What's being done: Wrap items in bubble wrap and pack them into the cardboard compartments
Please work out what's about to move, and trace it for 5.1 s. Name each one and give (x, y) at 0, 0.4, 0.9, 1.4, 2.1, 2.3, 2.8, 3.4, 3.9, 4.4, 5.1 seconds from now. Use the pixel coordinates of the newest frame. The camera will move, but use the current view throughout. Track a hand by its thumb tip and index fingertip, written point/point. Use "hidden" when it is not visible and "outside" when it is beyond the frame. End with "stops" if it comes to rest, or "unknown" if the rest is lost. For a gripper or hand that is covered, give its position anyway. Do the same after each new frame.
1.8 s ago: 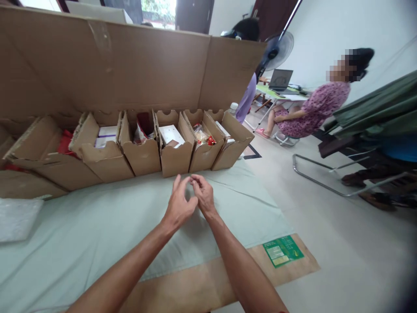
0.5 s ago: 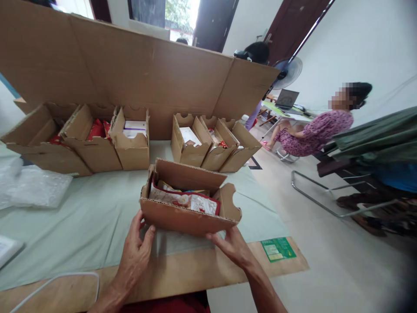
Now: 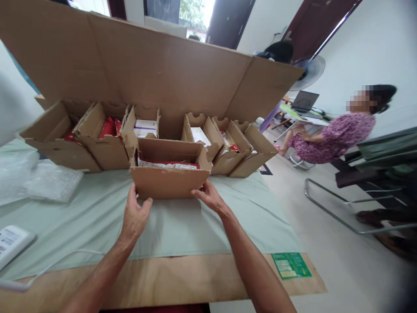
bubble wrap sheet: (55, 183) (55, 183) (55, 183) (55, 183) (55, 183) (57, 190) (169, 222) (167, 224) (154, 229) (160, 238) (166, 241)
left hand: (150, 196)/(141, 180) (150, 195)/(140, 177) (144, 204)/(133, 189) (137, 222)/(138, 202) (129, 248)/(137, 228) (125, 246)/(134, 230) (110, 253)/(116, 244) (144, 228)/(147, 229) (146, 218)/(147, 220) (141, 210)/(144, 208) (155, 239)/(156, 214)
right hand: (192, 190)/(192, 177) (198, 191)/(197, 181) (209, 150)/(208, 149) (173, 117)/(175, 123) (60, 181)/(59, 170) (67, 190)/(64, 187) (205, 213)/(199, 215) (189, 230)/(184, 231) (173, 236)/(164, 230) (185, 261)/(182, 256) (182, 231)/(181, 211)

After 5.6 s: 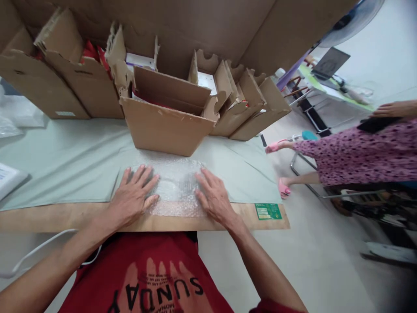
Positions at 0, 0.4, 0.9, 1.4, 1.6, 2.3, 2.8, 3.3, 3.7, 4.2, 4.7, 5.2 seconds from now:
bubble wrap sheet: (171, 186) (167, 185) (173, 182) (167, 180) (167, 182) (166, 177) (172, 189) (159, 183) (157, 180) (159, 183) (152, 193) (166, 194)
left hand: (155, 192)/(157, 175) (151, 215)/(156, 190) (139, 191)/(139, 192) unknown
right hand: (200, 191)/(195, 177) (210, 212)/(196, 202) (217, 182)/(211, 184) (199, 184)/(199, 176) (200, 186)/(203, 173) (186, 194)/(185, 177) (191, 205)/(196, 188) (188, 199)/(187, 179) (167, 206)/(161, 195) (169, 195)/(163, 188) (164, 195)/(159, 192) (169, 199)/(168, 191)

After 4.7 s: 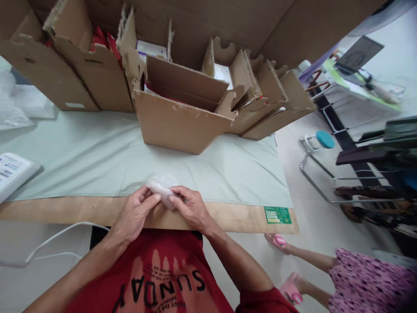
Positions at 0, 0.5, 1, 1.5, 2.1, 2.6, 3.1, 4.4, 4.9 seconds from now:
cardboard bin with snack packets: (184, 109) (184, 109) (184, 109) (184, 109) (184, 109) (184, 109) (184, 109) (161, 128) (167, 120)
bubble wrap sheet: (161, 191) (174, 195) (256, 73) (199, 82) (176, 115) (175, 117) (162, 127) stops
left hand: (162, 193)/(161, 185) (176, 200)/(180, 192) (171, 118)/(179, 98) (167, 128)/(178, 116) (169, 125)/(174, 117) (172, 114)/(180, 101) unknown
right hand: (173, 194)/(167, 190) (179, 200)/(178, 190) (276, 71)/(281, 65) (214, 69)/(213, 72) (196, 99)/(190, 100) (184, 109)/(187, 109) (242, 122)/(240, 112) (204, 137)/(202, 104) (207, 86)/(206, 70)

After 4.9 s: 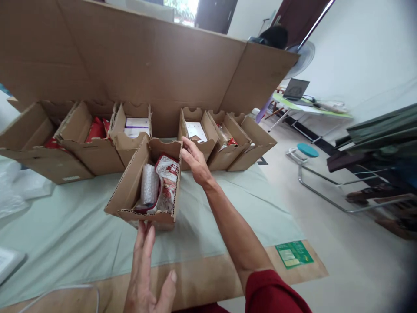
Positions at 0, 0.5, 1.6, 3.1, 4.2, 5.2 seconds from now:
cardboard bin with snack packets: (150, 184) (153, 180) (161, 174) (166, 130) stops
cardboard bin with white and purple packs: (133, 132) (133, 132) (133, 132) (131, 135) (156, 200) (169, 169)
left hand: (167, 261)/(152, 227) (161, 249)/(161, 222) (179, 246)/(178, 215) (150, 238)/(154, 220) (132, 227)/(118, 209) (142, 240)/(141, 215)
right hand: (179, 152)/(178, 137) (186, 152)/(190, 136) (197, 145)/(193, 137) (132, 150)/(132, 138) (189, 223)/(192, 199) (191, 207)/(190, 209)

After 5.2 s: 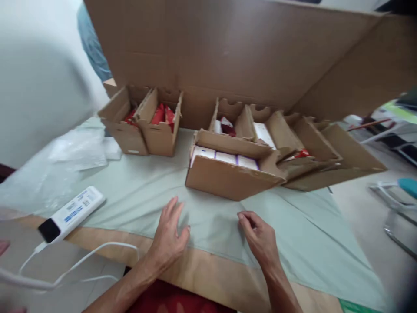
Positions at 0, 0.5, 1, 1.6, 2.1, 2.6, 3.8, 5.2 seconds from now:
bubble wrap sheet: (86, 153) (89, 152) (118, 172) (200, 237) (202, 227) (200, 239) (207, 227) (211, 252)
left hand: (184, 225)/(185, 202) (179, 242)/(189, 225) (174, 230)/(178, 212) (194, 229)/(184, 211) (190, 222)/(179, 206) (186, 245)/(178, 241) (181, 225)/(172, 201) (190, 230)/(185, 228)
right hand: (237, 212)/(233, 214) (105, 154)/(92, 149) (127, 166)/(122, 166) (232, 240)/(220, 228) (240, 240)/(238, 230) (240, 233)/(235, 224) (232, 252)/(227, 244) (240, 245)/(244, 252)

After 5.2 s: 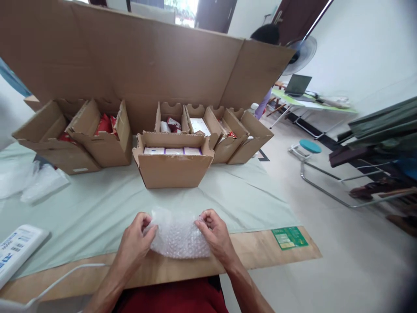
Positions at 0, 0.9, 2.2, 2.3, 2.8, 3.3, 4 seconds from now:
cardboard bin with white and purple packs: (173, 162) (173, 162) (174, 162) (175, 161) (178, 149) (168, 162) (124, 178)
bubble wrap sheet: (177, 235) (179, 148) (174, 150) stops
left hand: (155, 223)/(150, 224) (148, 148)/(152, 149) (156, 170)/(147, 153) (156, 171)/(147, 154) (144, 167)/(135, 147) unknown
right hand: (197, 218)/(202, 222) (200, 143)/(196, 147) (199, 169)/(200, 156) (197, 170)/(198, 157) (203, 165)/(204, 153) (198, 170)/(199, 158) (146, 151)/(150, 138)

